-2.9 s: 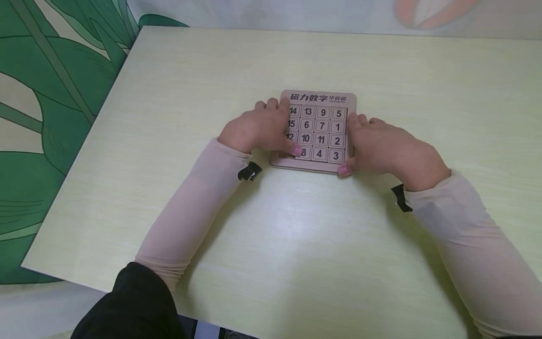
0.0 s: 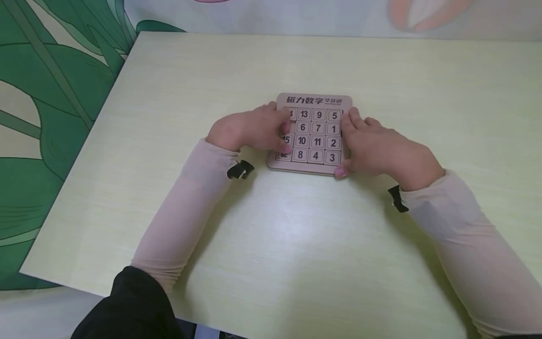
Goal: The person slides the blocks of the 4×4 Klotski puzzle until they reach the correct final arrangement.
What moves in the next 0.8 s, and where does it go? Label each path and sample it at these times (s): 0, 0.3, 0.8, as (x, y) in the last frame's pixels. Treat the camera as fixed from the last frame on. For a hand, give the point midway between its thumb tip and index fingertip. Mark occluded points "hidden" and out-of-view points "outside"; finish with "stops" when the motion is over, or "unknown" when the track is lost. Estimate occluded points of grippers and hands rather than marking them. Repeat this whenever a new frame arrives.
left hand: (285, 144) (290, 129) (292, 126)

